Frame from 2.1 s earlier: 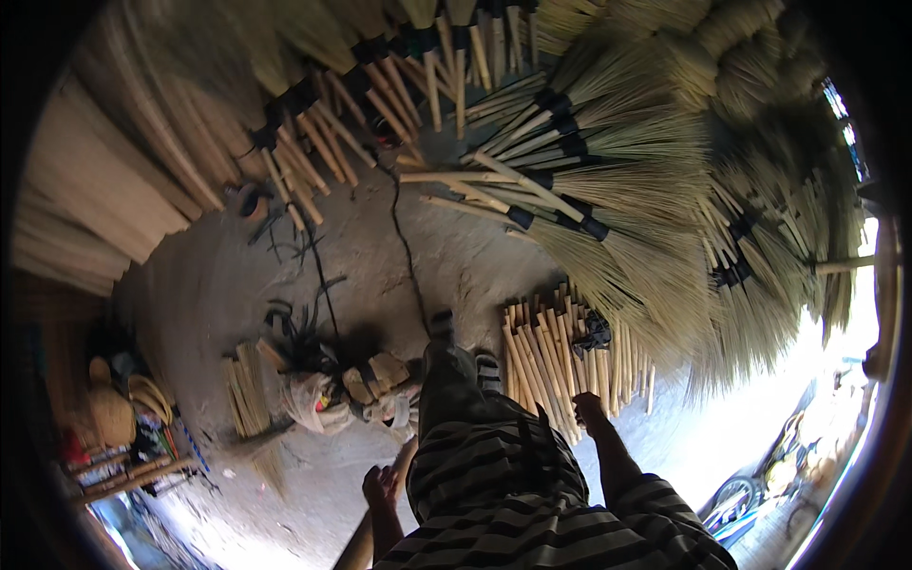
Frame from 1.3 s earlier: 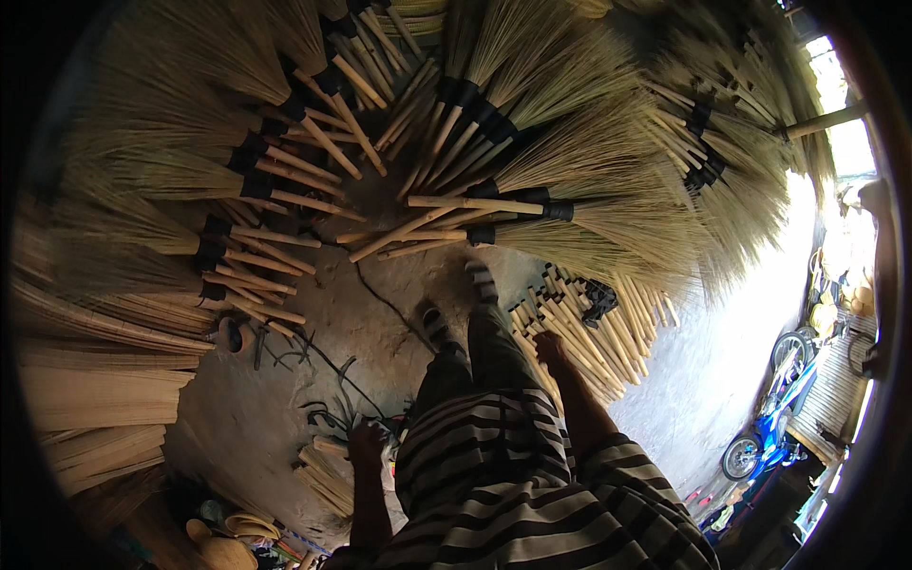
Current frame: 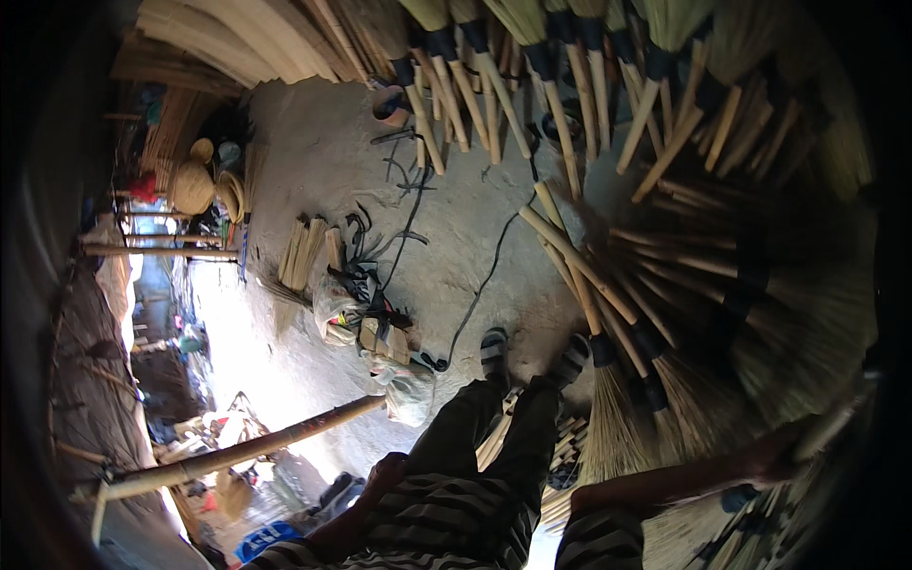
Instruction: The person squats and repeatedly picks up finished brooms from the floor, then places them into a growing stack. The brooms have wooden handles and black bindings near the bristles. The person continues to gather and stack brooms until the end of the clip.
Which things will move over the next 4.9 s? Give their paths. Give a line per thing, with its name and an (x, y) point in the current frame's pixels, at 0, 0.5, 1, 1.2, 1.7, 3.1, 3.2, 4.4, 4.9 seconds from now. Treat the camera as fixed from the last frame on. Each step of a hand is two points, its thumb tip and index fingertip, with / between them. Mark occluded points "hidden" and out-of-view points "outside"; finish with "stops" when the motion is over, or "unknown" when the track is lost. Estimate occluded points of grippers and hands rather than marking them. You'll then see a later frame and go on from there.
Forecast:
straw broom with wooden handle and black binding: (841, 413) hidden (400, 250) (390, 264) (425, 263) (450, 254) (450, 254) (445, 247) (431, 243)
left hand: (406, 462)/(406, 458) (437, 452)/(434, 447) (484, 382)/(465, 354) (478, 338)/(478, 332) (494, 309)/(500, 302) (529, 300)/(528, 305) (529, 300)/(528, 305) (367, 283)/(368, 285) (364, 240)/(361, 239)
right hand: (813, 462)/(829, 437) (669, 367)/(685, 315) (449, 327)/(468, 316) (440, 319)/(449, 312) (475, 297)/(483, 290) (502, 283)/(498, 261) (502, 283)/(499, 261) (487, 271)/(499, 251) (466, 248)/(469, 224)

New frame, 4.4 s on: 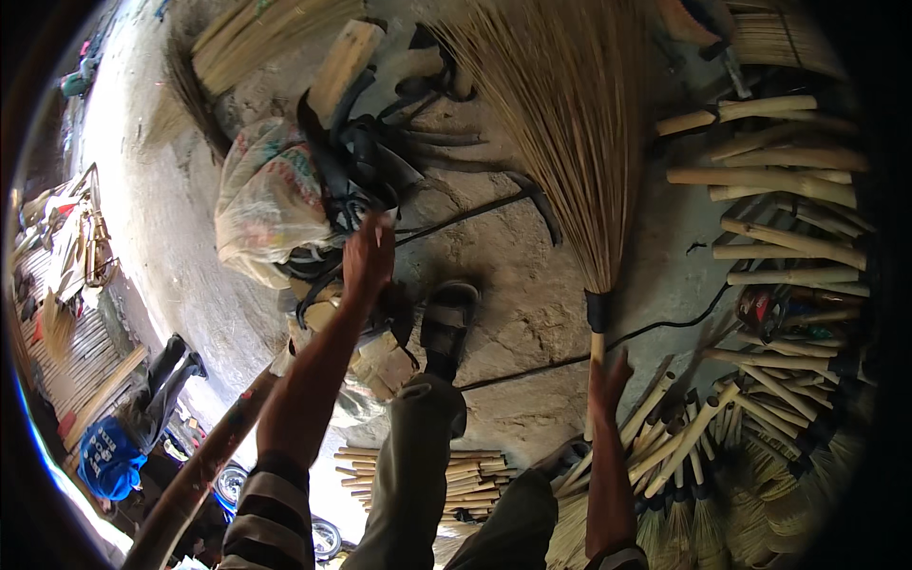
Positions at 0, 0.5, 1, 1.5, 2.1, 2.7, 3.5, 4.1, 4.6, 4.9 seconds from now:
straw broom with wooden handle and black binding: (598, 309) (596, 296) (603, 294) (613, 270) (612, 267) (611, 285) stops
straw broom with wooden handle and black binding: hidden hidden hidden hidden (639, 502) (639, 502) (668, 569) outside (547, 367) (539, 329)
black rubber strip: (439, 68) (433, 66) (149, 245) hidden hidden hidden hidden hidden hidden hidden
left hand: (388, 221)/(383, 218) (425, 102)/(414, 89) (122, 313)/(127, 304) (301, 450)/(293, 439) (475, 491)/(488, 466) (486, 466)/(490, 445) outside (629, 569)/(659, 566) (531, 453)/(542, 439) (537, 415)/(545, 406)
right hand: (595, 360)/(624, 347) (591, 297)/(629, 281) (586, 296)/(620, 279) (588, 259)/(618, 239) (603, 325)/(622, 314) (633, 461)/(627, 449) (697, 530)/(699, 537) outside/(707, 554) (540, 445)/(553, 427) (544, 403)/(556, 388)

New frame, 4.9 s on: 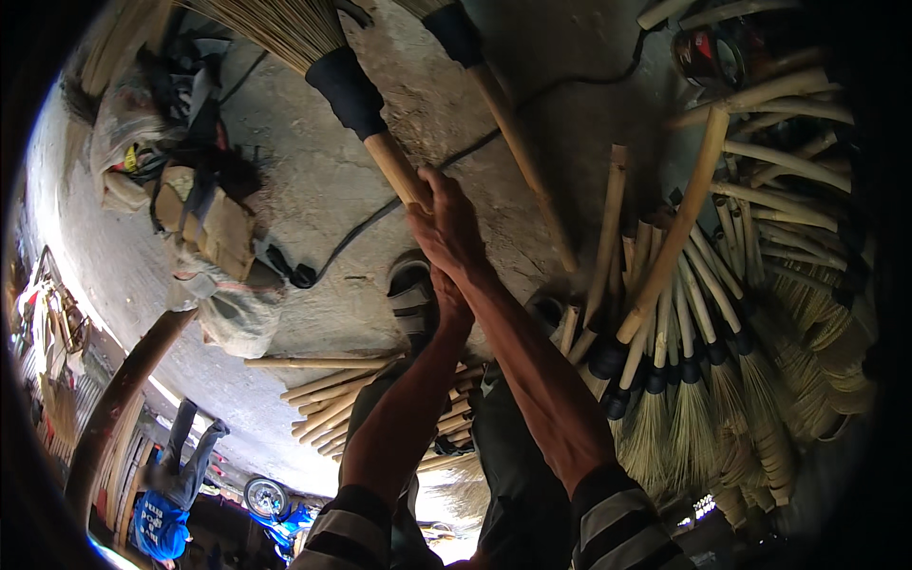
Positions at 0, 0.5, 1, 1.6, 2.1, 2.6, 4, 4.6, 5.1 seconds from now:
straw broom with wooden handle and black binding: (346, 91) (365, 99) (377, 87) (380, 92) (366, 60) (381, 87) stops
straw broom with wooden handle and black binding: (607, 356) (609, 357) (623, 389) (684, 261) (473, 230) (633, 246) outside outside outside
left hand: (445, 254)/(458, 243) (471, 216)/(443, 225) (450, 176)/(415, 177) (459, 151)/(420, 148) (433, 118)/(411, 106) (423, 260)/(421, 203) (470, 248)/(463, 226) (471, 249)/(467, 230) (454, 157)/(425, 156)
right hand: (411, 202)/(419, 174) (637, 276)/(666, 265) (669, 313)/(697, 296) (701, 249)/(692, 193) (592, 163)/(558, 111) (499, 225)/(459, 201) (623, 101)/(622, 97) (592, 99)/(610, 80) (497, 124)/(511, 93)

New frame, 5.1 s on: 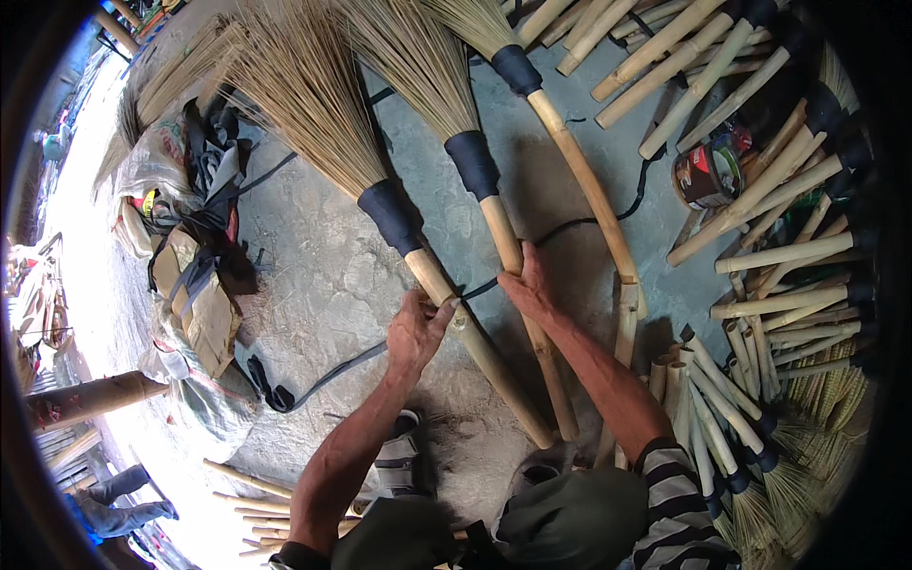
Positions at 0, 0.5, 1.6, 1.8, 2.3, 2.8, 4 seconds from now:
straw broom with wooden handle and black binding: (473, 164) (395, 172) (426, 98) (413, 70) (438, 117) (464, 115) (451, 122)
straw broom with wooden handle and black binding: (392, 217) (374, 222) (394, 181) (380, 191) (405, 166) (405, 177) (406, 182)
left hand: (457, 302)/(427, 298) (442, 291)/(431, 281) (444, 242)/(436, 252) (435, 250)/(430, 262) (447, 212)/(429, 191) (471, 242)/(464, 222) (487, 349)/(493, 330)
right hand: (504, 270)/(519, 238) (483, 328)/(488, 274) (514, 262)/(534, 225) (512, 244)/(533, 203) (507, 252)/(529, 221) (565, 278)/(580, 246) (683, 473)/(671, 465)

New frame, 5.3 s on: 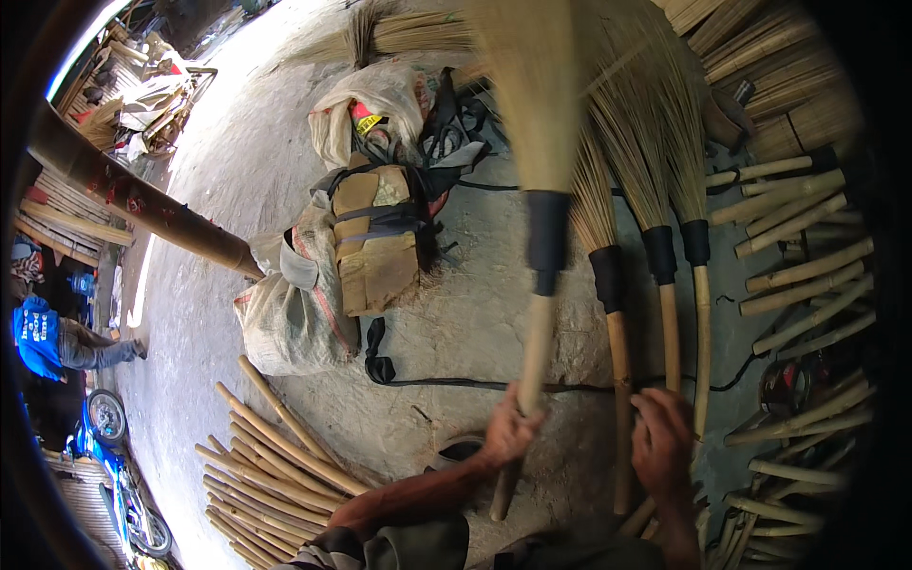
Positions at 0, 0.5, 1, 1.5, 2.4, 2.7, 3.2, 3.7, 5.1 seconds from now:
straw broom with wooden handle and black binding: (546, 239) (499, 262) (513, 267) (513, 267) (513, 267) (513, 267) (513, 267) (513, 266) (501, 255)
left hand: (547, 407)/(533, 387) (521, 389)/(510, 389) (384, 439)/(376, 436) (357, 498)/(353, 490) (345, 513)/(340, 500) (340, 512)/(337, 499) (377, 470)/(380, 457) (505, 392)/(509, 382) (505, 386)/(513, 372)
right hand: (647, 424)/(641, 402) (587, 435)/(587, 415) (583, 434)/(582, 412) (578, 436)/(579, 414) (580, 437)/(580, 418) (580, 434)/(579, 415) (581, 437)/(580, 418) (574, 486)/(589, 470) unknown

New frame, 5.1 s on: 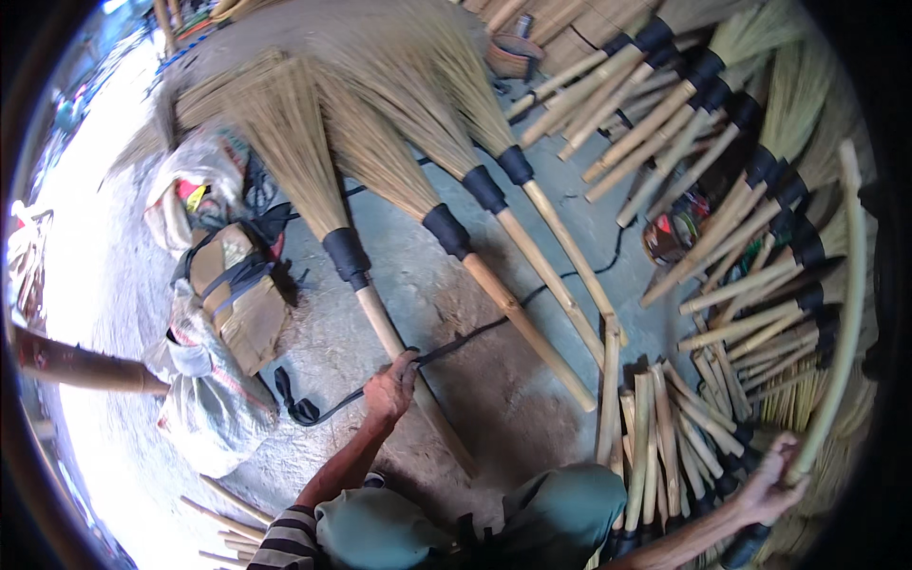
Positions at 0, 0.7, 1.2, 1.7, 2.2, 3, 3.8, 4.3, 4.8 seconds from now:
straw broom with wooden handle and black binding: (745, 544) (544, 207) (392, 263) (380, 291) (388, 253) (369, 265) (388, 260) (379, 257) (371, 256)
straw broom with wooden handle and black binding: hidden hidden hidden (630, 533) (630, 533) (630, 533) (630, 540) (709, 549) (826, 415)
left hand: (414, 367)/(414, 353) (417, 370)/(415, 353) (417, 357)/(421, 334) (422, 334)/(412, 333) (449, 323)/(428, 327) (387, 330)/(388, 318) (395, 317)/(398, 303) (402, 325)/(409, 311) (410, 324)/(417, 309)
right hand: (789, 475)/(798, 453) (542, 311)/(561, 284) (418, 334)/(420, 300) (527, 424)/(535, 405) (488, 436)/(505, 414) (442, 447)/(453, 414) (641, 487)/(623, 479) (784, 488)/(797, 456) (680, 361)/(694, 347)

